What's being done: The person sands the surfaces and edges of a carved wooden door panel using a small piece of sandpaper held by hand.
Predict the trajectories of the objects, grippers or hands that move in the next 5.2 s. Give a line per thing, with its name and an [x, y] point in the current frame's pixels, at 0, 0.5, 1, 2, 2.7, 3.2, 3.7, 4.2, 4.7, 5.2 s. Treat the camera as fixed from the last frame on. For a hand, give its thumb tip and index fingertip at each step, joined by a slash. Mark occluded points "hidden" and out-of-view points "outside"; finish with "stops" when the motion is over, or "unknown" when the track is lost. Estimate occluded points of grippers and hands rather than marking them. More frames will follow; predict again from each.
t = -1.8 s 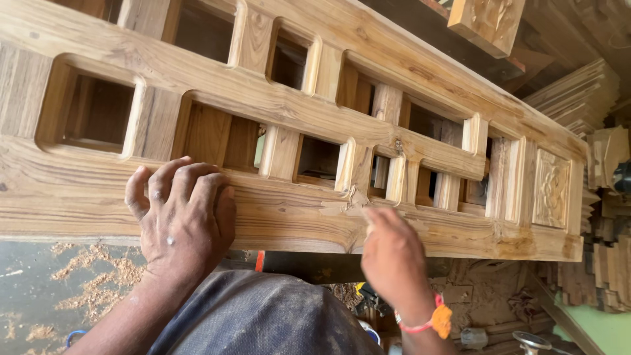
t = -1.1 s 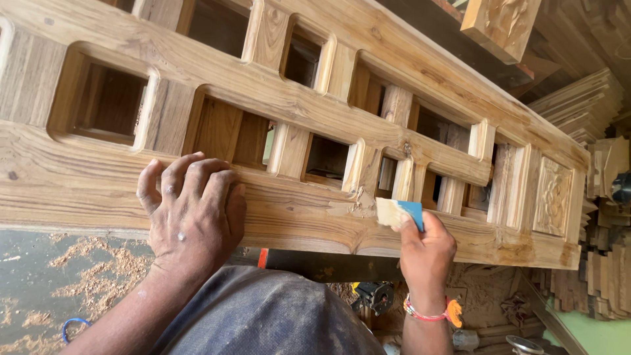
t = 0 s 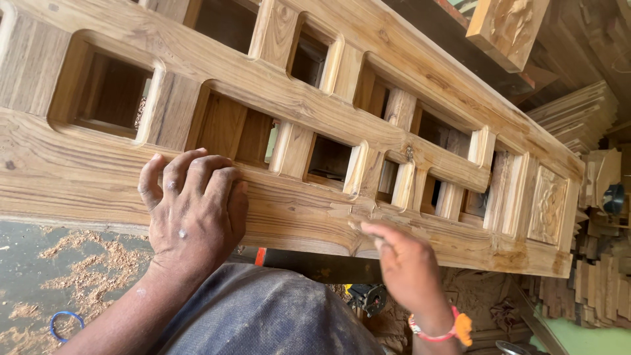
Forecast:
small blue scraper with wood putty: [365, 231] [402, 216] [411, 220] [347, 236] [394, 243] [383, 249] [378, 259] [392, 242] [379, 206] [384, 226]
right hand: [384, 241]/[368, 221] [407, 220]/[403, 210] [415, 223]/[412, 211] [360, 252]/[345, 236] [403, 243]/[390, 235] [394, 245]/[383, 244] [387, 252]/[386, 259] [403, 247]/[392, 240] [397, 208]/[376, 194] [399, 240]/[381, 221]

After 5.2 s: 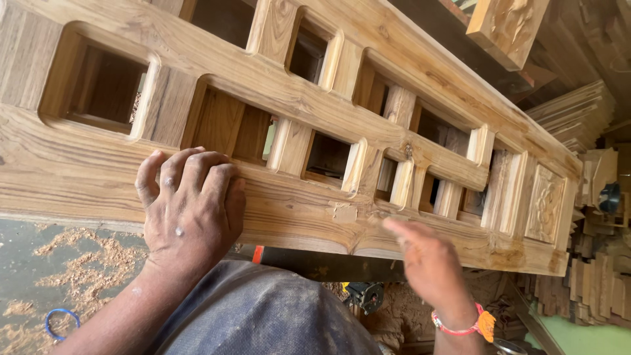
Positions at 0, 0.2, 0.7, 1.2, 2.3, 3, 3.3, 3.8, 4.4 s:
small blue scraper with wood putty: [384, 225] [390, 216] [380, 232] [364, 232] [391, 221] [397, 237] [411, 236] [437, 230] [435, 229]
right hand: [398, 239]/[380, 220] [406, 233]/[393, 210] [396, 250]/[381, 223] [372, 248]/[370, 224] [405, 245]/[395, 216] [419, 257]/[403, 232] [426, 257]/[412, 228] [442, 237]/[437, 215] [437, 244]/[434, 240]

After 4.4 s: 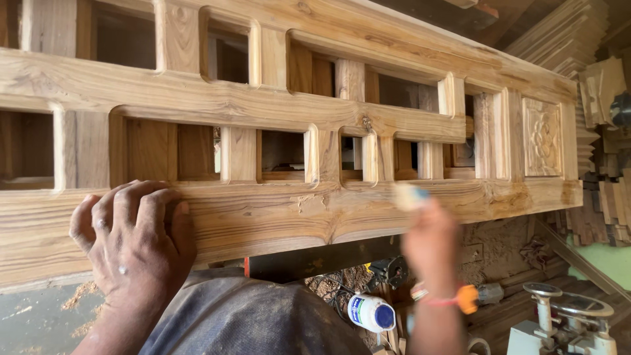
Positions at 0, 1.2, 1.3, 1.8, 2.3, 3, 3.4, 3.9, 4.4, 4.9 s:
small blue scraper with wood putty: [410, 196] [399, 156] [394, 150] [358, 143] [373, 124] [399, 167] [378, 241] [396, 235] [379, 237] [315, 240]
left hand: [178, 202]/[169, 200] [178, 209]/[167, 201] [175, 211]/[166, 202] [173, 212]/[163, 205] [170, 209]/[160, 200] [253, 241]/[227, 182] [392, 277]/[394, 210] [422, 265]/[393, 200] [405, 262]/[374, 207] [344, 260]/[305, 208]
right hand: [415, 211]/[413, 207] [395, 162]/[397, 145] [392, 155]/[392, 137] [370, 155]/[358, 132] [373, 130]/[369, 118] [419, 170]/[404, 153] [395, 232]/[371, 224] [447, 232]/[405, 214] [450, 261]/[389, 237] [401, 163]/[383, 145]

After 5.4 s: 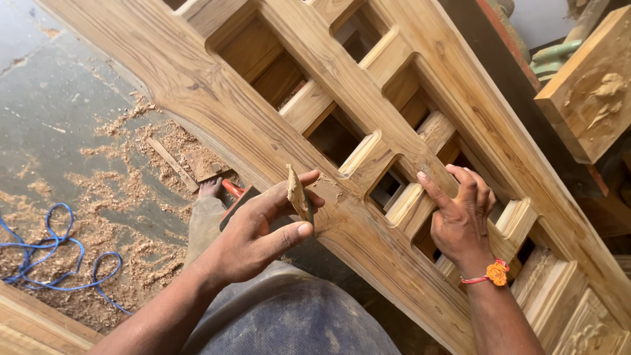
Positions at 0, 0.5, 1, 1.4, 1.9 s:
left hand: [309, 227]/[316, 174] [302, 226]/[308, 176] [299, 227]/[306, 177] stops
right hand: [450, 210]/[417, 177] [433, 193]/[428, 169] [419, 176]/[447, 140] [438, 195]/[413, 161] [436, 196]/[410, 179]

